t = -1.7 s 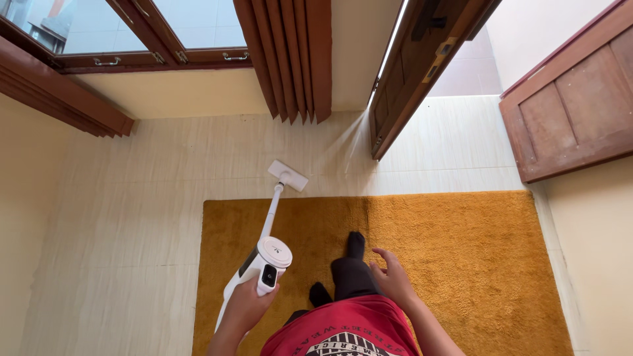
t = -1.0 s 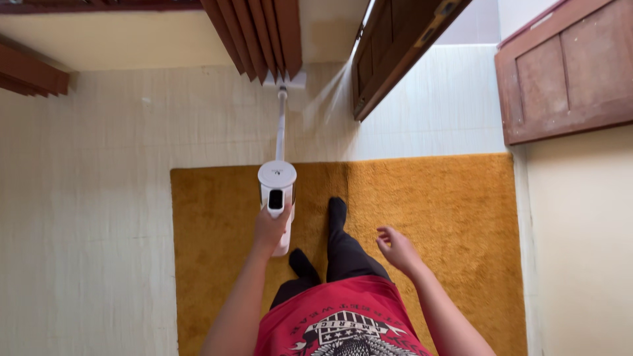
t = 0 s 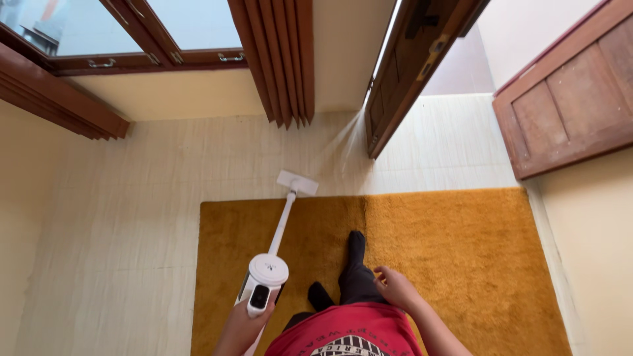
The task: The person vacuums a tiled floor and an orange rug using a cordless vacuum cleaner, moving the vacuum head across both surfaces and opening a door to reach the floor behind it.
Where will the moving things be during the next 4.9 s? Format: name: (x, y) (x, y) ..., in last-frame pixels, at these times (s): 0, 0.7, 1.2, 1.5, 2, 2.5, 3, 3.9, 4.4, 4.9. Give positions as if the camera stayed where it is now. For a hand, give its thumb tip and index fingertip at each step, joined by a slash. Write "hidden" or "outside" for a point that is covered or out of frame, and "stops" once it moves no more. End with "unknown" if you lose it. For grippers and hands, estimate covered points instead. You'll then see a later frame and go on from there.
white cordless stick vacuum: (268, 269) (293, 218) (302, 181) (295, 193) (270, 243) (280, 253) (328, 191) (374, 184) (381, 228) (374, 235)
left hand: (271, 306)/(268, 306) (303, 242)/(300, 256) (312, 205)/(309, 215) (305, 217)/(302, 230) (273, 274)/(268, 287) (279, 289)/(278, 277) (334, 218)/(328, 220) (387, 221)/(380, 218) (305, 269)/(305, 268) (309, 250)/(310, 252)
right hand: (374, 280)/(376, 270) (372, 263)/(371, 255) (381, 241)/(381, 235) (379, 244)/(379, 237) (365, 275)/(365, 266) (367, 283)/(367, 272) (383, 257)/(382, 249) (373, 226)/(377, 214) (386, 272)/(391, 257) (377, 281)/(382, 268)

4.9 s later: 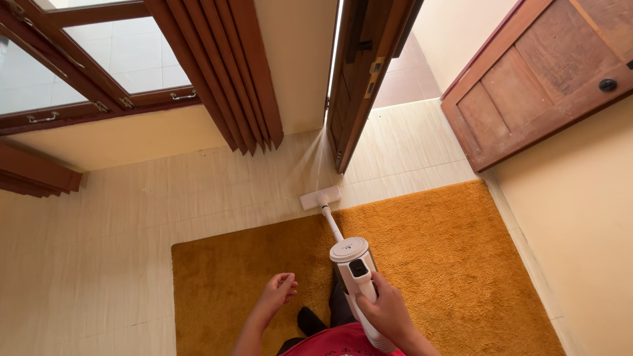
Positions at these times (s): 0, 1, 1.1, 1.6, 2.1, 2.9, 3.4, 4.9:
white cordless stick vacuum: (349, 249) (347, 158) (346, 157) (352, 181) (359, 247) (357, 246) (364, 195) (362, 175)
left hand: (291, 275)/(292, 276) (293, 250)/(296, 257) (292, 249)/(295, 256) (285, 275)/(288, 279) (287, 294)/(290, 296) (286, 281)/(290, 284) (318, 257)/(320, 262) (314, 228)/(315, 233)
right hand: (359, 294)/(362, 279) (352, 187)/(354, 182) (351, 185)/(354, 181) (358, 211)/(364, 208) (372, 287)/(376, 276) (374, 289)/(377, 276) (388, 226)/(388, 216) (392, 195)/(386, 183)

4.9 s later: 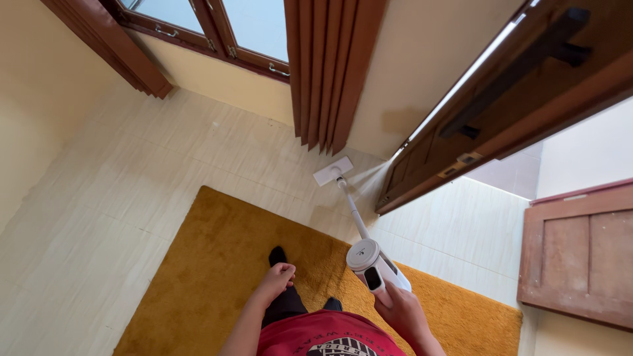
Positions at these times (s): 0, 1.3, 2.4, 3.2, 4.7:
white cordless stick vacuum: (363, 254) (329, 221) (368, 277) (258, 238) (293, 202)
left hand: (293, 267)/(293, 269) (270, 244)/(271, 247) (361, 324)/(363, 318) (249, 282)/(255, 277) (293, 232)/(291, 231)
right hand: (378, 296)/(380, 279) (347, 257)/(346, 242) (388, 322)/(387, 300) (237, 293)/(247, 278) (366, 270)/(368, 259)

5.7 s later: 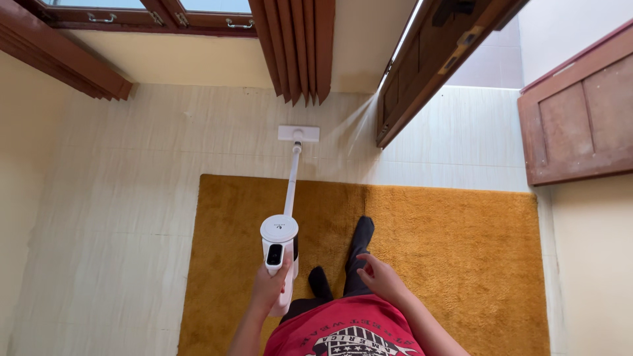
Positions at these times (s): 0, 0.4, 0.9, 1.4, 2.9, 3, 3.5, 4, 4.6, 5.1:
white cordless stick vacuum: (279, 228) (248, 278) (254, 276) (301, 215) (265, 269) (259, 280) (272, 275) (315, 211) (346, 173) (336, 208)
left hand: (289, 261)/(284, 271) (252, 314)/(249, 321) (256, 316)/(254, 303) (309, 247)/(306, 246) (268, 308)/(264, 309) (260, 321)/(253, 312) (270, 316)/(267, 310) (321, 244)/(316, 243) (358, 202)/(355, 206) (347, 238)/(344, 250)
right hand: (359, 272)/(359, 258) (339, 305)/(340, 289) (339, 309)/(343, 287) (373, 279)/(375, 260) (364, 309)/(369, 285) (361, 312)/(366, 289) (365, 303)/(368, 282) (391, 268)/(393, 248) (427, 218)/(427, 201) (417, 252)/(417, 234)

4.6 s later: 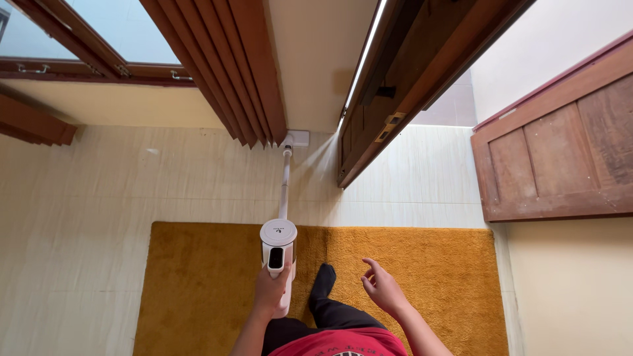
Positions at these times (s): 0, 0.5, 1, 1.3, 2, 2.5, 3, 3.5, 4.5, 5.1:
white cordless stick vacuum: (278, 232) (268, 270) outside outside (284, 328) (316, 250) (313, 262) (287, 346) outside (310, 289)
left hand: (289, 265)/(288, 268) (277, 304)/(275, 317) outside outside outside (325, 285)/(321, 280) (324, 295)/(322, 302) outside outside (320, 323)/(316, 332)
right hand: (363, 280)/(364, 259) (351, 317)/(354, 295) outside outside outside/(368, 347) (393, 319)/(392, 298) (393, 328)/(392, 308) outside outside outside/(384, 337)

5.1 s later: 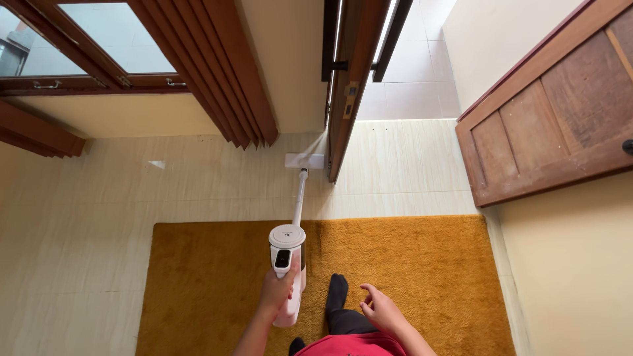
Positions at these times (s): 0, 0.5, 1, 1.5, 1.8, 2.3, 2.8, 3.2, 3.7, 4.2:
white cordless stick vacuum: (287, 236) (299, 210) (289, 244) (261, 320) (252, 351) (262, 309) (296, 234) (314, 208) (322, 223) (314, 273)
left hand: (296, 265)/(294, 276) (310, 237)/(309, 243) (301, 273)/(298, 284) (269, 354)/outside outside (271, 344)/(269, 353) (308, 264)/(307, 272) (328, 238)/(325, 238) (340, 254)/(342, 252) (293, 323)/(296, 309)
right hand: (360, 305)/(361, 286) (366, 280)/(366, 263) (354, 317)/(355, 297) outside outside outside/(334, 350) (357, 311)/(357, 293) (351, 280)/(350, 263) (324, 274)/(334, 253) (316, 321)/(329, 296)

